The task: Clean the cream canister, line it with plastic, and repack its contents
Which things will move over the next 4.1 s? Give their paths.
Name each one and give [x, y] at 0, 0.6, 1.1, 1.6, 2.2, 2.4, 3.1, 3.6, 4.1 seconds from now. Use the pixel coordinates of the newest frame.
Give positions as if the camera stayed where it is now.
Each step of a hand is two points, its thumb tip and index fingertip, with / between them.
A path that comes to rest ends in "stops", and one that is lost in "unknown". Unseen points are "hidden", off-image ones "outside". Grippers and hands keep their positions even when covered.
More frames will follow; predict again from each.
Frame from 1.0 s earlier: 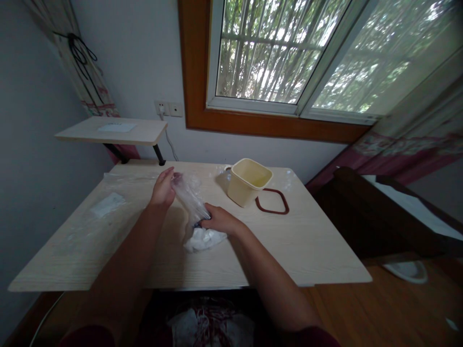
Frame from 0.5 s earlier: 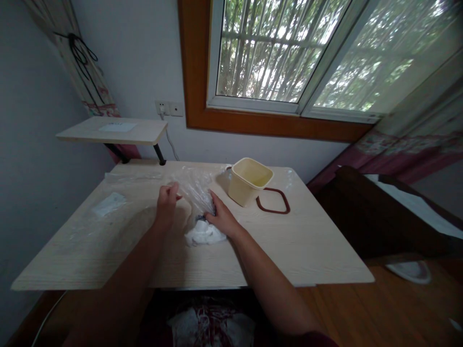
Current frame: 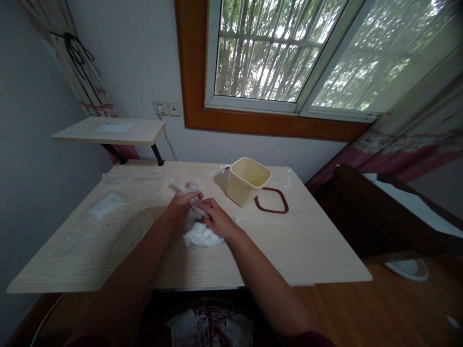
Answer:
clear plastic bag of crumpled white tissues: [201, 229] [206, 227] [206, 223] [205, 225] [205, 230] [206, 230] [209, 238] [200, 228] [194, 225]
left hand: [201, 192]/[197, 190] [169, 180]/[169, 179] [148, 181]/[153, 182] unknown
right hand: [206, 219]/[193, 204] [211, 220]/[202, 215] [213, 215]/[206, 208] [210, 215]/[204, 207] [209, 222]/[204, 220] [210, 223]/[205, 220] [187, 214]/[191, 213] [199, 186]/[199, 190] [209, 177]/[208, 186]

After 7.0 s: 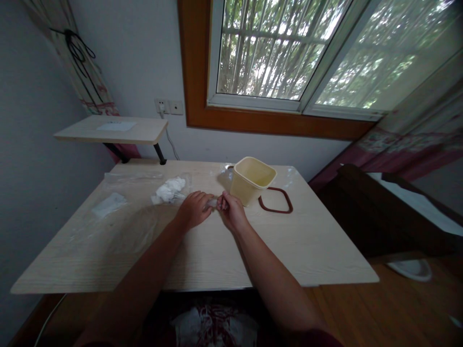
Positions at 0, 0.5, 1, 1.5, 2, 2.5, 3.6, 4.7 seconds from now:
clear plastic bag of crumpled white tissues: [174, 191] [177, 192] [177, 193] [180, 192] stops
left hand: [211, 207]/[214, 200] [203, 199]/[205, 202] [210, 201]/[211, 191] [206, 194]/[216, 207] [204, 192]/[207, 199] [207, 193]/[206, 205] [201, 189]/[201, 200] [206, 193]/[205, 204]
right hand: [225, 192]/[225, 208] [218, 197]/[218, 190] [217, 196]/[215, 196] [223, 193]/[220, 191] [217, 194]/[216, 199] [221, 192]/[220, 198] [223, 191]/[218, 193] [217, 200]/[219, 196]

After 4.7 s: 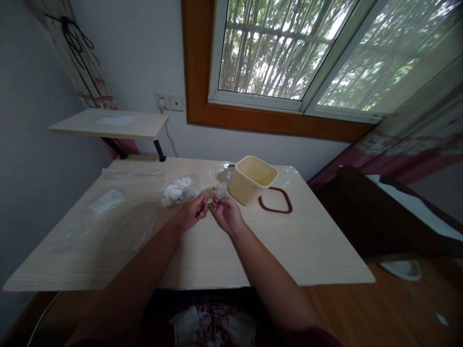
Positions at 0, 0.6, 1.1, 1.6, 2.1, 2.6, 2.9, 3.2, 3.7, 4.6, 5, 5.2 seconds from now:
clear plastic bag of crumpled white tissues: [182, 192] [181, 192] [188, 195] [187, 191] [189, 187] [205, 188] [206, 188] [207, 189] [207, 190] [208, 189] stops
left hand: [207, 191]/[205, 202] [206, 190]/[204, 202] [213, 198]/[212, 209] [207, 194]/[209, 201] [210, 196]/[211, 202] [211, 208]/[209, 201] [207, 206]/[204, 206] [203, 207]/[198, 209] [209, 208]/[212, 202] [207, 206]/[207, 202] [199, 192]/[197, 194] [192, 188]/[187, 188]
right hand: [218, 198]/[220, 195] [215, 196]/[215, 193] [218, 199]/[214, 200] [210, 204]/[207, 208] [204, 205]/[207, 218] [212, 201]/[215, 207] [214, 199]/[213, 203] [214, 200]/[213, 201] [211, 202]/[211, 200] [214, 194]/[215, 197] [215, 193]/[214, 200] [214, 196]/[215, 201]

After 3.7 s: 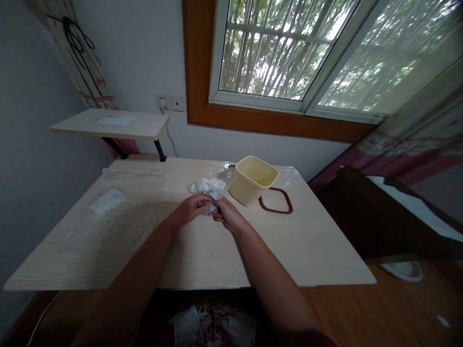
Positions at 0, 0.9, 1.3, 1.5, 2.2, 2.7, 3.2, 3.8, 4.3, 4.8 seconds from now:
clear plastic bag of crumpled white tissues: [208, 190] [209, 189] [209, 189] [208, 186] [204, 195] [203, 200] [184, 182] [180, 192] [179, 187] [186, 186]
left hand: [209, 208]/[212, 202] [207, 206]/[208, 202] [200, 192]/[197, 194] [193, 188]/[188, 188] [209, 208]/[212, 190] [202, 199]/[198, 204] [191, 192]/[192, 195] [213, 204]/[217, 192] [206, 196]/[205, 204] [209, 202]/[210, 211]
right hand: [212, 203]/[211, 200] [214, 195]/[215, 197] [216, 193]/[214, 200] [215, 196]/[215, 202] [224, 193]/[217, 194] [233, 186]/[227, 193] [230, 187]/[227, 199] [226, 188]/[221, 197] unknown

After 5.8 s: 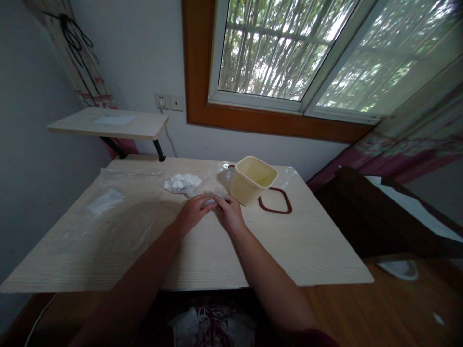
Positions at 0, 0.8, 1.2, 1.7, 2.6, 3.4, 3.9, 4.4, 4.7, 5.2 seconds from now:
clear plastic bag of crumpled white tissues: [185, 185] [183, 183] [183, 184] [184, 184] [189, 184] [188, 190] [189, 185] [198, 195] [204, 191] [206, 191]
left hand: [214, 204]/[210, 206] [208, 199]/[210, 196] [207, 199]/[209, 196] [209, 199]/[211, 198] [209, 200]/[208, 201] [207, 204]/[210, 202] [206, 202]/[210, 201] [208, 201]/[211, 197] [212, 214]/[215, 200] [208, 206]/[209, 206]

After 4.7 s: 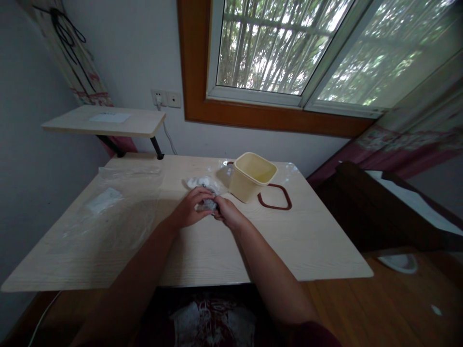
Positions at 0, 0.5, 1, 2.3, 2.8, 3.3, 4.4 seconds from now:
left hand: [211, 211]/[214, 198] [208, 203]/[209, 204] [202, 196]/[203, 199] [208, 199]/[205, 191] [205, 204]/[203, 197] [204, 205]/[205, 200] [208, 206]/[204, 202]
right hand: [211, 197]/[210, 206] [211, 198]/[211, 206] [210, 201]/[209, 203] [212, 196]/[213, 197] [211, 199]/[211, 199] [208, 204]/[211, 203] [206, 205]/[210, 205]

